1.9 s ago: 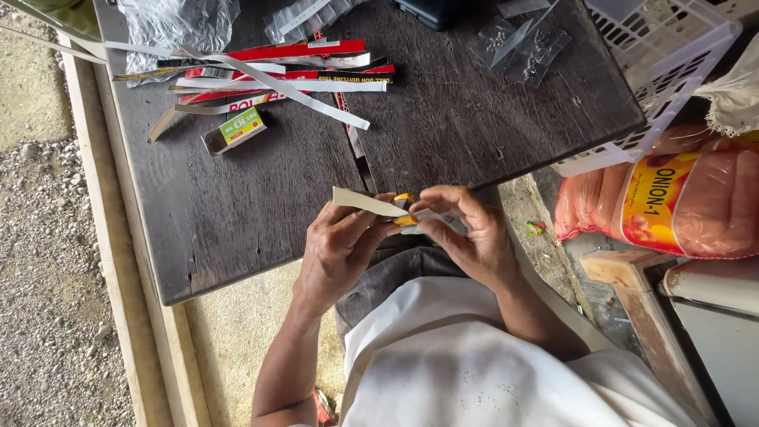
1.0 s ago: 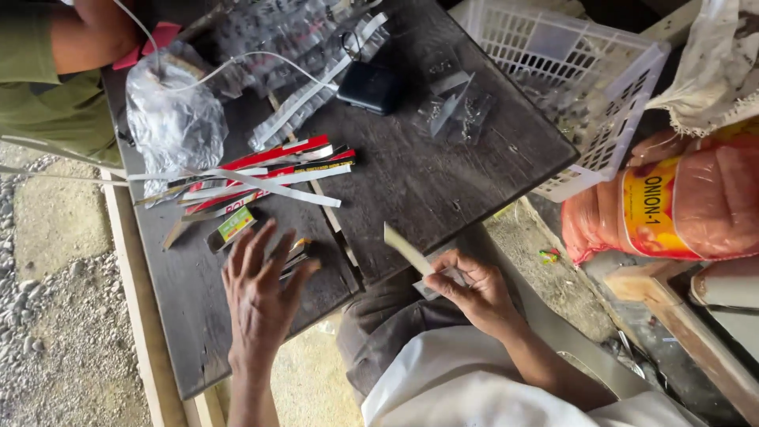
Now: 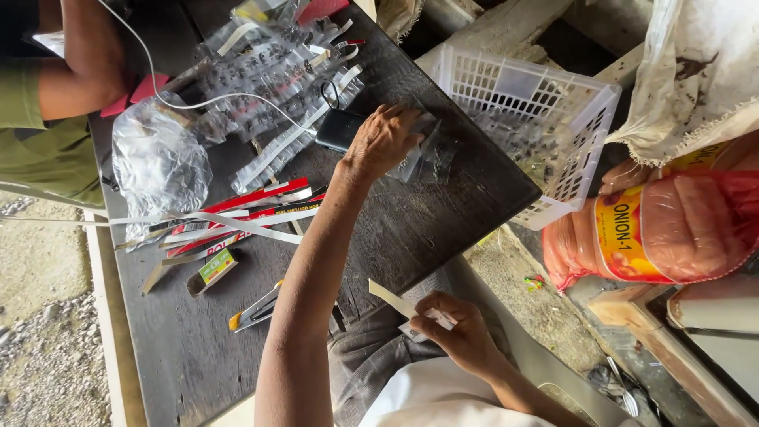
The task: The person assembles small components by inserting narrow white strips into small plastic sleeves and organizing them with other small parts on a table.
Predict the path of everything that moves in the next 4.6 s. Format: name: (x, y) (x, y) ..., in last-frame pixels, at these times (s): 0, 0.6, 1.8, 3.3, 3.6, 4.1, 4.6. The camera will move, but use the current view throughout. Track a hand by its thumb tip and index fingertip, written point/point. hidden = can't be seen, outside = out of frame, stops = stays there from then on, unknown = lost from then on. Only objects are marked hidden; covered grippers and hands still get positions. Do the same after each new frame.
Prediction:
cardboard strip with packets stapled on: (401, 305) (436, 282) (378, 340) (396, 305) (387, 302) (346, 324) (357, 327)
small clear plastic packet: (421, 126) (344, 222) (340, 353) (364, 359) (358, 362) (373, 350) (372, 347)
left hand: (420, 138)/(418, 118) (335, 236)/(326, 206) (334, 364)/(334, 351) (367, 370)/(366, 351) (358, 365)/(356, 352) (364, 358)/(357, 354) (366, 355)/(359, 357)
right hand: (415, 321)/(417, 321) (420, 314)/(421, 312) (386, 358)/(385, 351) (422, 328)/(411, 318) (417, 329)/(406, 320) (379, 351)/(373, 357) (386, 349)/(379, 346)

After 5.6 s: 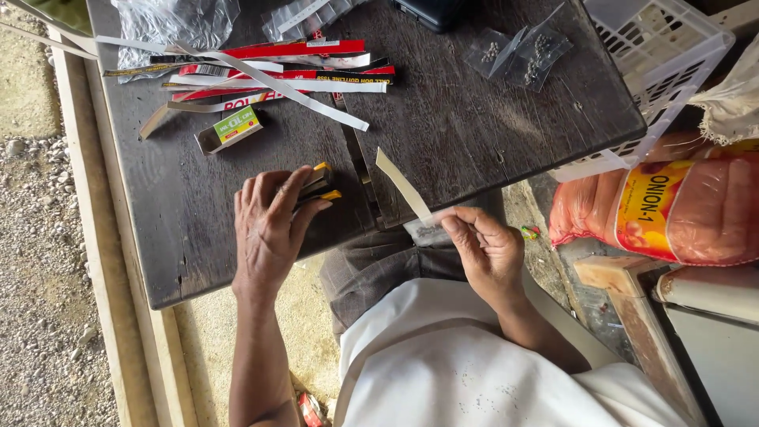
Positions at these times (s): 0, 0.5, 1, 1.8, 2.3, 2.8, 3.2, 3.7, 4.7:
small metal stapler with yellow ends: (308, 187) (378, 235) (392, 236) (397, 233) (275, 179) stops
cardboard strip with packets stapled on: (409, 193) (394, 207) (383, 232) (392, 214) (469, 203) (478, 191) (463, 196) (447, 199) (420, 218)
small clear plastic packet: (427, 223) (417, 232) (409, 239) hidden hidden hidden hidden hidden hidden
small clear plastic packet: (489, 52) (489, 52) (489, 52) (489, 52) (489, 52) (479, 53) (369, 179) (371, 242) (419, 250)
left hand: (328, 204)/(308, 170) (394, 250)/(377, 209) (402, 251)/(390, 214) (398, 237)/(395, 225) (348, 173)/(334, 128) (481, 103)/(474, 62) (380, 193)/(368, 174) (369, 257)/(369, 253) (422, 249)/(409, 235)
right hand: (448, 223)/(442, 218) (440, 229)/(435, 224) (431, 236)/(424, 235) (410, 247)/(408, 216) (473, 238)/(474, 231) (478, 228)/(482, 219) (470, 224)/(465, 217) (462, 222)/(454, 216) (436, 252)/(426, 249)

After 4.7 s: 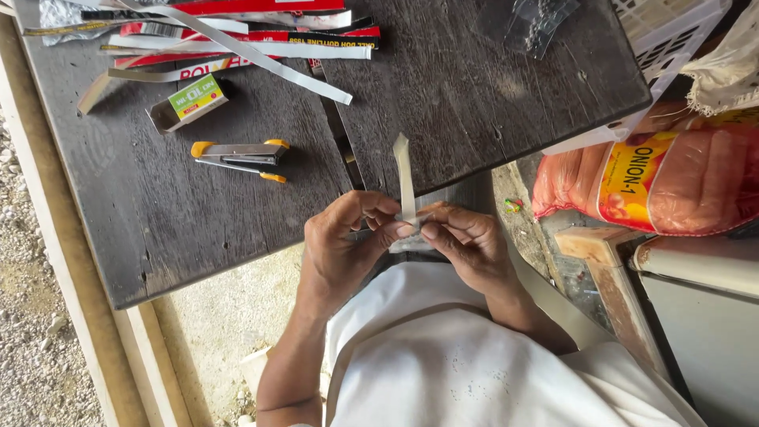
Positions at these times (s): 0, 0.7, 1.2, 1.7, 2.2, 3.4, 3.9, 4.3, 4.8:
small metal stapler with yellow ends: (242, 158) (242, 158) (269, 158) (370, 206) (384, 211) (243, 137) stops
cardboard strip with packets stapled on: (407, 193) (409, 195) (405, 180) (397, 192) (385, 216) (490, 185) (515, 179) (509, 218) (478, 228)
small clear plastic packet: (407, 228) (408, 226) (407, 207) (399, 213) hidden hidden hidden hidden hidden
small clear plastic packet: (528, 15) (528, 15) (528, 15) (528, 15) (528, 15) (528, 15) outside (482, 204) (395, 248)
left hand: (411, 228)/(396, 213) (277, 185)/(252, 136) (288, 184)/(271, 139) (381, 228)/(366, 178) (386, 230)/(375, 192) (379, 104)/(365, 56) outside (482, 228)/(466, 201) (377, 261)/(385, 240)
right hand: (424, 230)/(413, 227) (433, 220)/(423, 215) (430, 208)/(422, 198) (428, 212)/(417, 203) (418, 222)/(408, 204) (478, 209)/(473, 209) (500, 199)/(504, 198) (491, 230)/(486, 221) (477, 232)/(470, 229)

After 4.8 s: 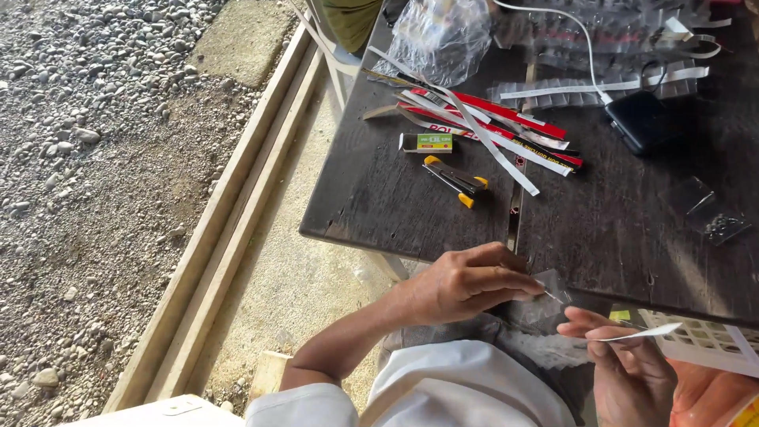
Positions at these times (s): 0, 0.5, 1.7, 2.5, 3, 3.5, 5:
small metal stapler with yellow ends: (457, 180) (457, 180) (457, 180) (457, 180) (457, 180) (457, 180) (499, 236)
cardboard strip with packets stapled on: (599, 339) (584, 301) (546, 291) (553, 279) (556, 281) (542, 286) (562, 276)
small clear plastic packet: (546, 297) (547, 291) (546, 314) (554, 297) (553, 299) (540, 306) (564, 295)
left hand: (522, 300)/(540, 287) (530, 278)/(559, 272) (543, 307)/(541, 300) (557, 295)/(549, 292) (560, 296)/(540, 294) (528, 260)/(533, 250) (498, 259)/(510, 225)
right hand: (596, 343)/(591, 336) (600, 318)/(576, 311) (561, 319)/(548, 309) (561, 308)/(548, 297) (564, 310)/(553, 300) (564, 315)/(562, 305) (590, 310)/(584, 301)

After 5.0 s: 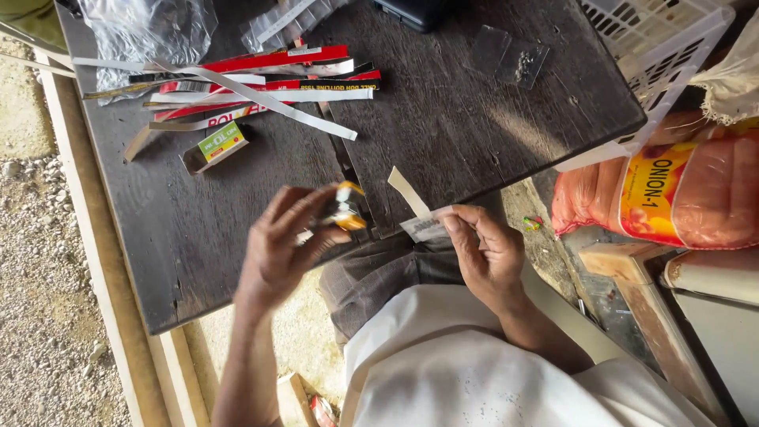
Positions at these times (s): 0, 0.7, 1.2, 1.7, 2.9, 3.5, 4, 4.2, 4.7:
small metal stapler with yellow ends: (332, 209) (390, 229) (399, 233) (393, 233) (292, 197) stops
cardboard strip with packets stapled on: (415, 204) (398, 217) (413, 222) (397, 220) (552, 185) (474, 253) (481, 238) (483, 218) (480, 211)
small clear plastic packet: (522, 64) (522, 64) (522, 64) (522, 64) hidden (447, 246) (437, 256) (441, 251) (449, 246)
left hand: (345, 233)/(336, 190) (404, 246)/(393, 212) (407, 242)/(398, 217) (396, 243)/(390, 222) (487, 168)/(467, 111) (437, 257)/(432, 250) (450, 279)/(434, 217) (442, 275)/(433, 254) (377, 348)/(357, 338)
right hand: (454, 221)/(446, 215) (442, 233)/(434, 230) (422, 250)/(421, 207) (411, 247)/(408, 218) (547, 199)/(555, 191) (483, 262)/(481, 258) (484, 249)/(481, 237) (484, 235)/(484, 224) (487, 222)/(484, 222)

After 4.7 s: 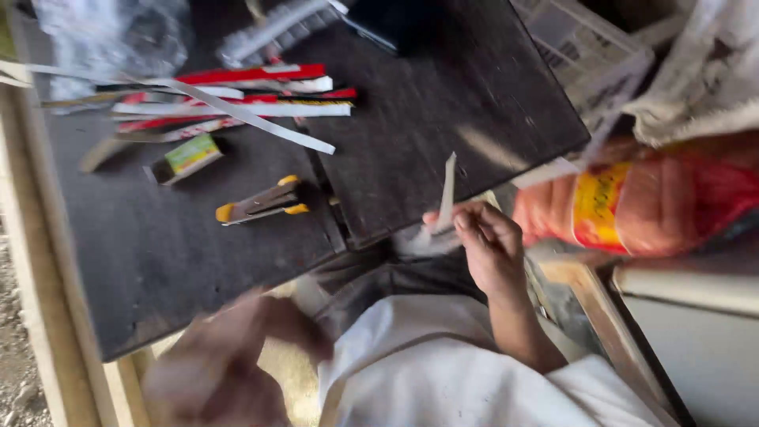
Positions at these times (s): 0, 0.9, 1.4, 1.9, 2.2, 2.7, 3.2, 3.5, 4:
small metal stapler with yellow ends: (262, 203) (262, 203) (262, 203) (262, 203) (277, 198) (369, 232) (380, 234) (381, 234) (386, 245)
cardboard strip with packets stapled on: (444, 211) (416, 222) (416, 219) (412, 222) (414, 220) (401, 223) (391, 230) (388, 239) (396, 237)
small clear plastic packet: (414, 244) (427, 236) (423, 235) (416, 242) (415, 237) (408, 237) (398, 242) hidden hidden
left hand: (348, 335)/(328, 327) (412, 238)/(397, 241) (411, 234)/(404, 233) (375, 228)/(364, 212) (298, 214)/(275, 175) (378, 255)/(371, 205) (391, 252)/(383, 213) (391, 248)/(386, 215) (395, 249)/(387, 237)
right hand: (450, 222)/(447, 221) (442, 234)/(429, 228) (435, 237)/(426, 234) (436, 237)/(425, 232) (441, 232)/(427, 227) (431, 231)/(419, 228) (419, 240)/(411, 236) (419, 239)/(409, 231) (406, 246)/(402, 219)

